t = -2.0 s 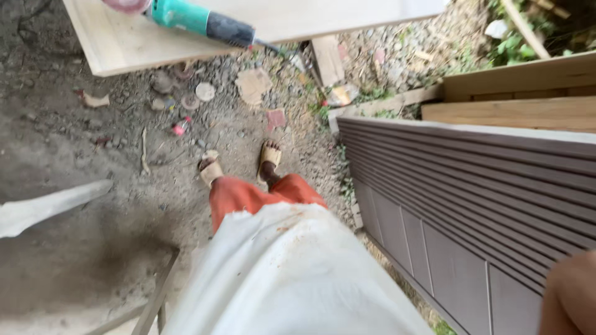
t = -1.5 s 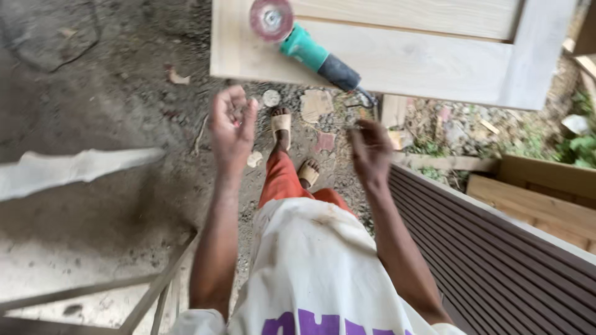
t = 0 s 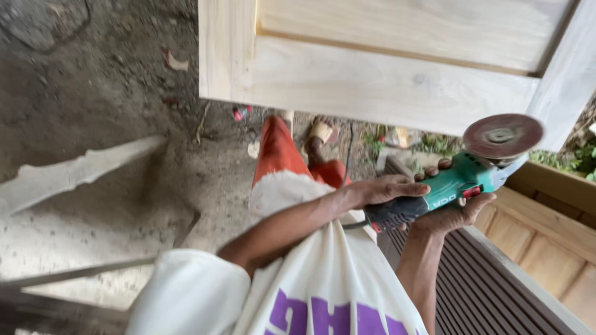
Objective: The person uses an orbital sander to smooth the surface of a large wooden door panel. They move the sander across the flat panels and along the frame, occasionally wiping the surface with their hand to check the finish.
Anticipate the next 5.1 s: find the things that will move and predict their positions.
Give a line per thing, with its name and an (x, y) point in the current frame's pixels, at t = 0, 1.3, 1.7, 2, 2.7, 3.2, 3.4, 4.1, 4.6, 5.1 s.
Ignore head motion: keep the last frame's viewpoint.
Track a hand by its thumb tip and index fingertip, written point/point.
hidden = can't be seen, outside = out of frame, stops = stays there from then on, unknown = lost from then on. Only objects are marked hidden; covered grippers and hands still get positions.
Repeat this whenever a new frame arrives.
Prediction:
teal electric disc sander: (452, 182) (283, 128) (342, 130) (430, 142) (494, 161) (354, 135) (293, 123) (331, 136) (449, 157) (519, 159)
left hand: (422, 203)/(413, 195) (285, 118)/(291, 117) (353, 123)/(348, 124) (452, 139)/(440, 139) (521, 160)/(504, 165) (361, 130)/(357, 132) (296, 117)/(302, 116) (341, 130)/(339, 126) (459, 159)/(440, 155) (332, 100)/(327, 65)
right hand: (495, 200)/(465, 164) (276, 134)/(299, 94) (334, 143)/(367, 106) (417, 147)/(456, 125) (480, 156)/(522, 154) (336, 137)/(373, 116) (285, 132)/(314, 102) (328, 138)/(356, 115) (438, 152)/(476, 139) (504, 156)/(548, 147)

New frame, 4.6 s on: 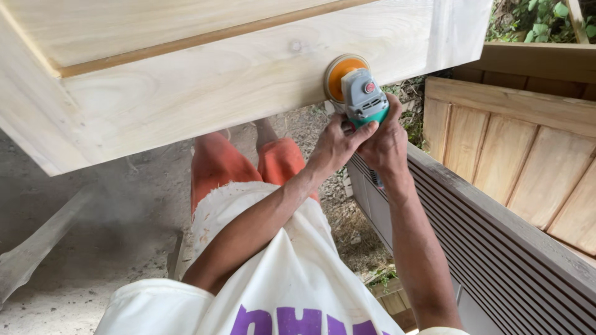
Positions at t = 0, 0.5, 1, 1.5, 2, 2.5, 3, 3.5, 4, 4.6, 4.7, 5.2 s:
teal electric disc sander: (369, 114) (441, 85) (285, 123) (115, 160) (276, 97) (412, 70) (374, 78) (105, 134) (134, 122) (214, 99) (252, 88) (394, 53)
left hand: (371, 130)/(356, 121) (206, 115)/(173, 79) (181, 160)/(160, 141) (113, 169)/(142, 151) (278, 109)/(283, 103) (405, 84)/(379, 76) (131, 108)/(75, 80) (110, 153)/(133, 139) (138, 139)/(155, 131) (222, 114)/(228, 111) (262, 103)/(262, 103) (393, 75)/(370, 65)
right hand: (351, 124)/(383, 97) (423, 96)/(464, 69) (269, 140)/(297, 107) (125, 178)/(125, 127) (272, 116)/(298, 76) (396, 77)/(434, 51) (358, 97)/(395, 64) (112, 157)/(120, 105) (122, 146)/(143, 100) (199, 113)/(230, 74) (236, 102)/(271, 66) (378, 62)/(416, 40)

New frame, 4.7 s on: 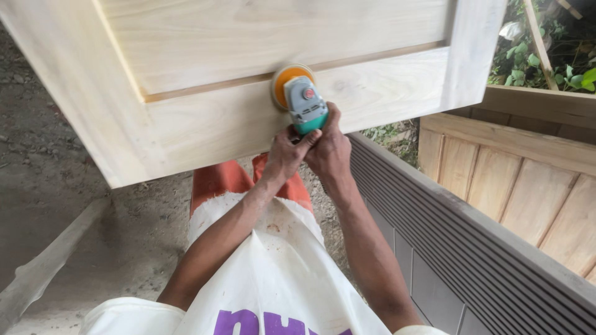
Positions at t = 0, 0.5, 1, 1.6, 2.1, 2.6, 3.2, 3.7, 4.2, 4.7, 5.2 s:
teal electric disc sander: (309, 119) (421, 96) (453, 110) (269, 127) (188, 90) (315, 65) (436, 43) (434, 48) (340, 66) (239, 83) (179, 98)
left hand: (318, 132)/(311, 131) (422, 113)/(399, 103) (258, 129)/(229, 93) (250, 159)/(245, 139) (197, 103)/(205, 104) (323, 77)/(311, 88) (447, 50)/(417, 72) (443, 52)/(414, 74) (341, 91)/(340, 79) (234, 92)/(240, 105) (173, 105)/(190, 114)
right hand: (296, 130)/(328, 103) (407, 102)/(440, 87) (435, 118)/(473, 103) (259, 143)/(288, 101) (189, 110)/(206, 63) (304, 80)/(335, 44) (419, 51)/(457, 30) (413, 57)/(456, 33) (323, 74)/(361, 42) (223, 108)/(259, 60) (167, 122)/(194, 68)

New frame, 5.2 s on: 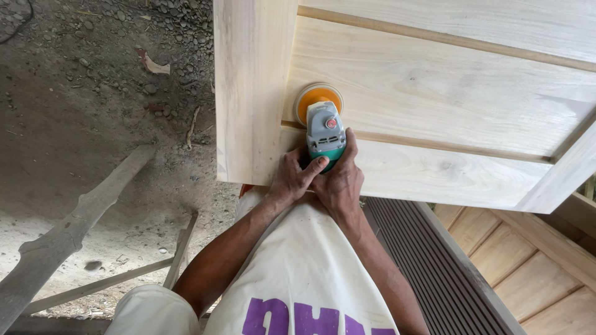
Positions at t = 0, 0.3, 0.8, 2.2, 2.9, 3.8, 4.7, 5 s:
teal electric disc sander: (326, 149) (314, 149) (316, 134) (367, 88) (431, 102) (585, 130) (513, 149) (525, 152)
left hand: (327, 161)/(321, 158) (313, 161)/(309, 157) (313, 145)/(308, 145) (364, 95)/(346, 107) (436, 113)/(408, 121) outside/(547, 146) (527, 158)/(494, 155) (540, 164)/(507, 161)
right hand: (306, 164)/(352, 132) (296, 165)/(339, 132) (295, 146)/(342, 118) (342, 96)/(397, 71) (414, 108)/(468, 92) (564, 134)/outside (504, 157)/(544, 143) (512, 161)/(553, 146)

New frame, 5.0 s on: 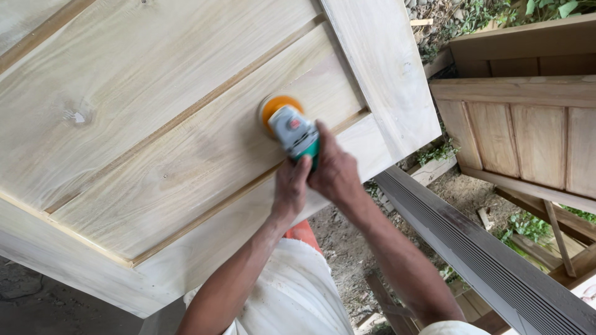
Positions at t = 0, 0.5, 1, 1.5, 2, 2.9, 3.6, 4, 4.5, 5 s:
teal electric disc sander: (303, 147) (311, 146) (163, 227) (156, 215) (283, 127) (281, 170) (138, 258) (158, 251) (118, 258) (152, 272)
left hand: (307, 158)/(312, 154) (307, 161)/(309, 164) (163, 240)/(185, 220) (157, 229)/(179, 209) (285, 137)/(291, 144) (274, 187)/(285, 177) (137, 269)/(163, 251) (153, 265)/(176, 247) (110, 274)/(139, 254) (148, 284)/(167, 259)
right hand: (301, 161)/(322, 122) (296, 157)/(324, 126) (165, 247)/(169, 205) (166, 235)/(163, 191) (272, 144)/(300, 104) (264, 182)/(292, 153) (143, 275)/(138, 237) (151, 271)/(159, 232) (121, 277)/(122, 238) (153, 290)/(154, 251)

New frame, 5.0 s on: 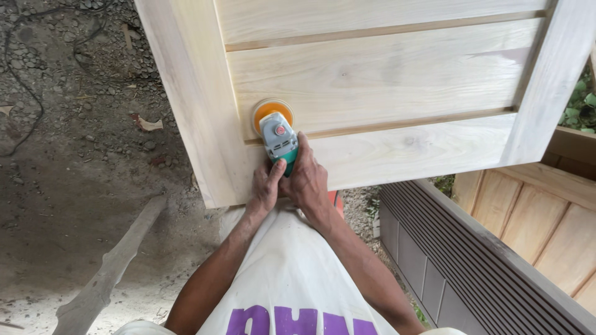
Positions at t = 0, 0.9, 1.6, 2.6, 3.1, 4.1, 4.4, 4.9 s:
teal electric disc sander: (283, 153) (353, 134) (497, 122) (507, 119) (526, 81) (418, 28) (317, 31) (351, 31)
left hand: (282, 160)/(287, 152) (288, 96)/(262, 59) (411, 99)/(405, 51) (318, 75)/(268, 53) (323, 68)/(273, 42) (421, 43)/(404, 56) (318, 53)/(318, 53) (358, 52)/(355, 51)
right hand: (277, 169)/(305, 132) (349, 157)/(377, 115) (477, 136)/(523, 110) (489, 134)/(533, 107) (506, 96)/(556, 68) (399, 43)/(445, 10) (300, 58)/(343, 4) (345, 52)/outside

